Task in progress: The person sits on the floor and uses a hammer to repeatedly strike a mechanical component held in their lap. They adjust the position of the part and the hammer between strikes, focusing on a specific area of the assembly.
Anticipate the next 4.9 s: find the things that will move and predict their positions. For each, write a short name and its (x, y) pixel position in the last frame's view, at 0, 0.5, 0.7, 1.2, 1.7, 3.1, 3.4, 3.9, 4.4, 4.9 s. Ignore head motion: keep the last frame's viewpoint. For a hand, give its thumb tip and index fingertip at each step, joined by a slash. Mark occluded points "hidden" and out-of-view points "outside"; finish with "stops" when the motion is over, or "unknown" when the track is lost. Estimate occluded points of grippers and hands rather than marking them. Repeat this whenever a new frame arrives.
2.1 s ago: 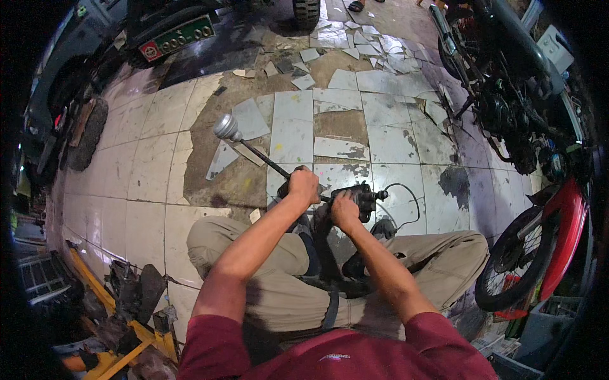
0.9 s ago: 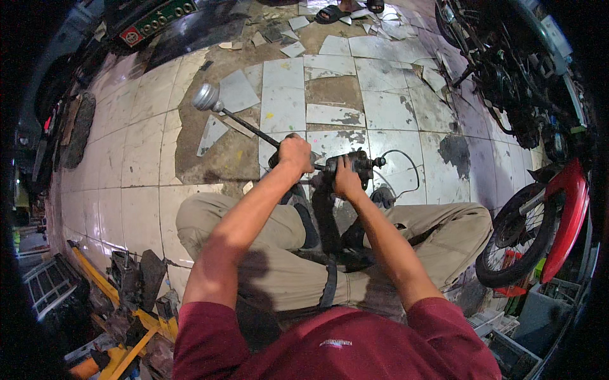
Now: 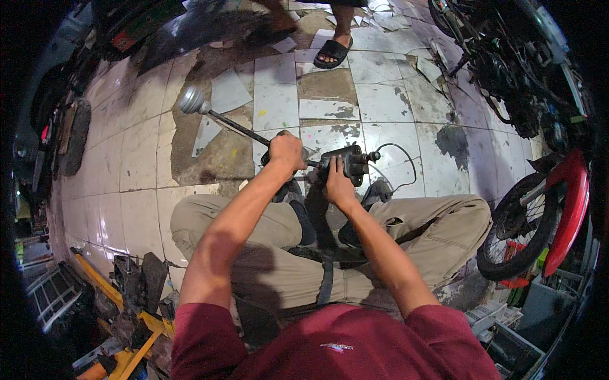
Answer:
left hand: (303, 167)/(290, 147) (304, 166)/(291, 146) (304, 167)/(290, 148) (304, 165)/(292, 146) (302, 167)/(289, 149) (302, 168)/(287, 147) (304, 166)/(290, 145) (303, 165)/(292, 141) (297, 164)/(270, 146) (304, 164)/(271, 147)
right hand: (330, 182)/(337, 158) (332, 177)/(338, 151) (329, 184)/(337, 158) (334, 175)/(341, 150) (330, 181)/(337, 155) (332, 175)/(337, 155) (332, 171)/(338, 148) (351, 142)/(348, 137) (334, 177)/(336, 158) (325, 190)/(333, 160)

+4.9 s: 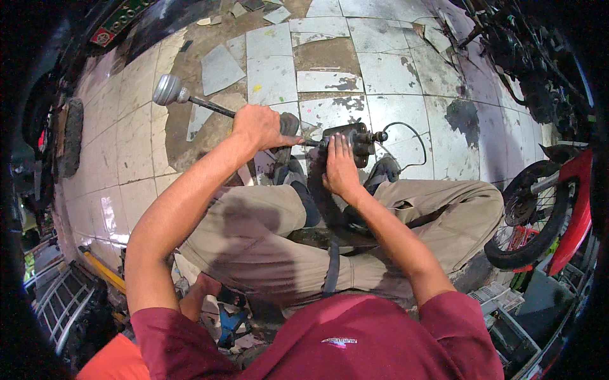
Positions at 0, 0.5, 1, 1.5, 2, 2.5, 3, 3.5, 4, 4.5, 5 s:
right hand: (328, 169)/(335, 137) (331, 161)/(337, 128) (327, 173)/(337, 139) (328, 159)/(337, 129) (327, 168)/(337, 136) (331, 171)/(337, 140) (327, 161)/(337, 128) (325, 177)/(337, 145) (328, 158)/(336, 122) (327, 173)/(338, 139) (327, 171)/(337, 136)

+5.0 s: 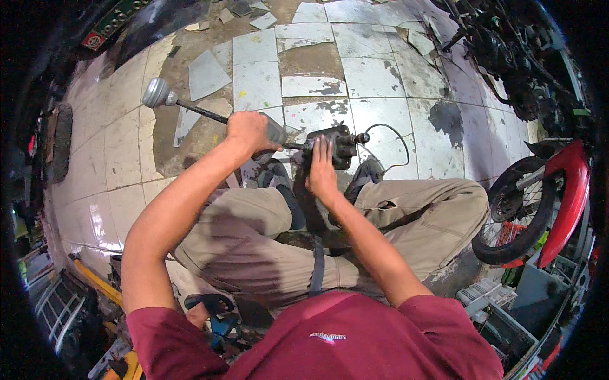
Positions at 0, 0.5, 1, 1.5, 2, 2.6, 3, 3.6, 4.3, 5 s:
right hand: (312, 174)/(320, 140) (313, 165)/(318, 130) (312, 178)/(319, 149) (308, 154)/(320, 130) (310, 175)/(321, 144) (314, 159)/(321, 125) (313, 164)/(319, 134) (315, 158)/(321, 126) (307, 165)/(317, 135) (340, 120)/(339, 115)

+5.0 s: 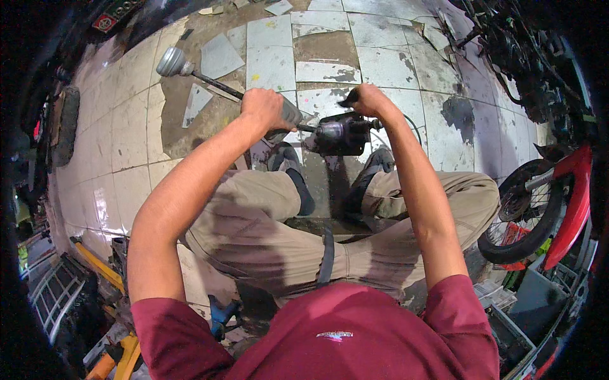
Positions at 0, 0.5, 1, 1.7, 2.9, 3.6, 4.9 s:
right hand: (353, 107)/(352, 102) (333, 157)/(337, 123) (333, 153)/(338, 118) (335, 151)/(339, 117) (325, 163)/(337, 127) (324, 158)/(336, 124) (346, 128)/(352, 113)

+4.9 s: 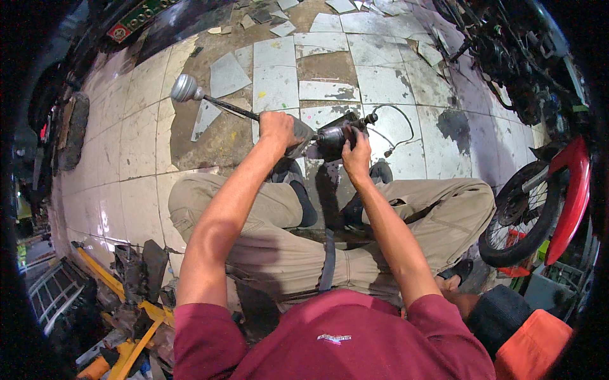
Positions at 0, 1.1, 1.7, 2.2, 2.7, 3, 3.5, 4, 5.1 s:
right hand: (348, 142)/(353, 128) (332, 164)/(333, 136) (332, 156)/(336, 130) (334, 150)/(334, 129) (363, 132)/(358, 121) (347, 146)/(350, 133) (329, 156)/(333, 127) (326, 160)/(330, 126) (326, 163)/(333, 134)

